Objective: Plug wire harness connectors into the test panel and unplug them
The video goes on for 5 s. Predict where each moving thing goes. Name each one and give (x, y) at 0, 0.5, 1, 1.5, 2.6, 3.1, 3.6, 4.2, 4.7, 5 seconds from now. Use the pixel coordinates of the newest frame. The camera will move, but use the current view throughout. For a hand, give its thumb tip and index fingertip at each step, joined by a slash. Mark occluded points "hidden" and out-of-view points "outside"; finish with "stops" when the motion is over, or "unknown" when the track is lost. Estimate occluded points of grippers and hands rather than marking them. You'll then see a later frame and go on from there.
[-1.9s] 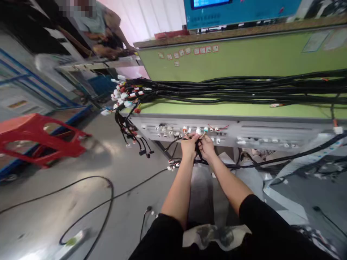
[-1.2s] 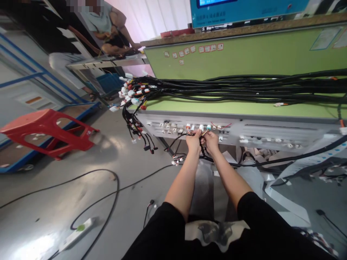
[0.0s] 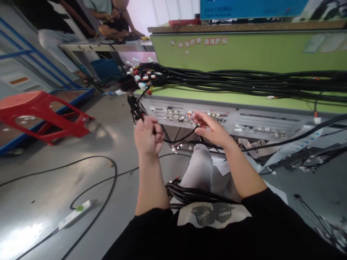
black wire harness with white connectors: (217, 149) (242, 153) (236, 153) (235, 152) (237, 150) (230, 152) (220, 155) (205, 156) (203, 157) (210, 157)
left hand: (149, 118)/(156, 122) (240, 155)/(239, 156) (235, 159)/(236, 153) (233, 158)/(236, 153) (234, 156)/(238, 154) (191, 146)/(190, 144) (180, 136)/(181, 133) (190, 143)/(192, 138) (190, 147)/(189, 135) (183, 144)/(184, 136)
right hand: (198, 131)/(196, 116) (254, 136)/(252, 132) (241, 137)/(243, 139) (236, 133)/(238, 135) (237, 131)/(240, 133) (239, 139)/(238, 139) (229, 144)/(228, 141) (164, 135)/(159, 119) (165, 115)/(169, 114) (192, 95)/(191, 100)

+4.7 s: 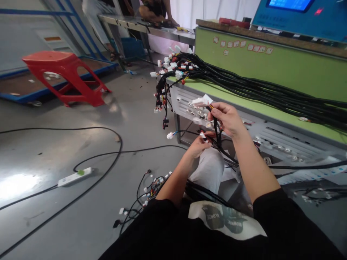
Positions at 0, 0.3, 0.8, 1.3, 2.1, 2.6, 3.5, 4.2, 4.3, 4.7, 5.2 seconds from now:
black wire harness with white connectors: (230, 159) (233, 161) (236, 157) (232, 151) (225, 145) (224, 143) (226, 146) (228, 144) stops
left hand: (214, 145)/(214, 134) (205, 141)/(206, 133) (208, 130)/(209, 120) (203, 122)/(204, 122) (192, 117)/(191, 117) (193, 115)/(191, 117) (172, 103)/(186, 106) (205, 110)/(204, 116) (204, 112)/(204, 117) (205, 111)/(205, 115) (205, 111)/(206, 114)
right hand: (210, 109)/(211, 108) (236, 97)/(234, 101) (233, 102)/(232, 106) (199, 126)/(200, 129) (233, 154)/(232, 152) (232, 155)/(231, 154) (233, 155)/(230, 154) stops

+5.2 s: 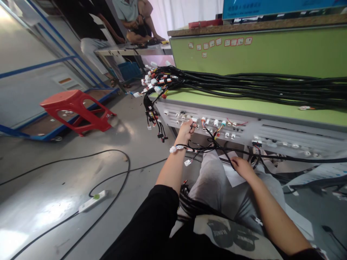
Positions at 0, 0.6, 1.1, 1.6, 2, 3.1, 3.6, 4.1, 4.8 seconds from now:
left hand: (193, 120)/(194, 123) (193, 118)/(195, 121) (181, 149)/(181, 151) (174, 153)/(174, 142) (182, 137)/(179, 137) (201, 137)/(200, 133) (202, 132)/(199, 130) unknown

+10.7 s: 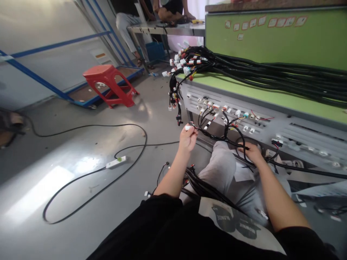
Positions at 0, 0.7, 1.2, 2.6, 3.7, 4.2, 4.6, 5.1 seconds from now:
left hand: (194, 126)/(192, 125) (195, 119)/(194, 123) (193, 115)/(192, 119) (201, 146)/(198, 139) (206, 139)/(204, 136) (208, 134)/(206, 137) (209, 132)/(205, 132) (196, 120)/(199, 117)

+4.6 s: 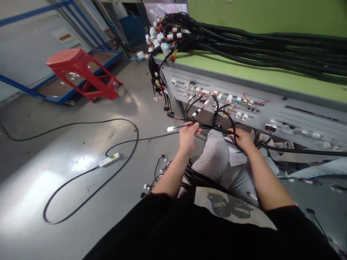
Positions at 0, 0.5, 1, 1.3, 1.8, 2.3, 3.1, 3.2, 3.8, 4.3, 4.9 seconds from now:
left hand: (198, 123)/(194, 123) (181, 111)/(186, 107) (204, 109)/(204, 106) (204, 109)/(201, 110) (200, 109)/(198, 109) (201, 106)/(198, 106) (200, 107)/(198, 108) (200, 107)/(199, 108) (200, 107)/(198, 110) stops

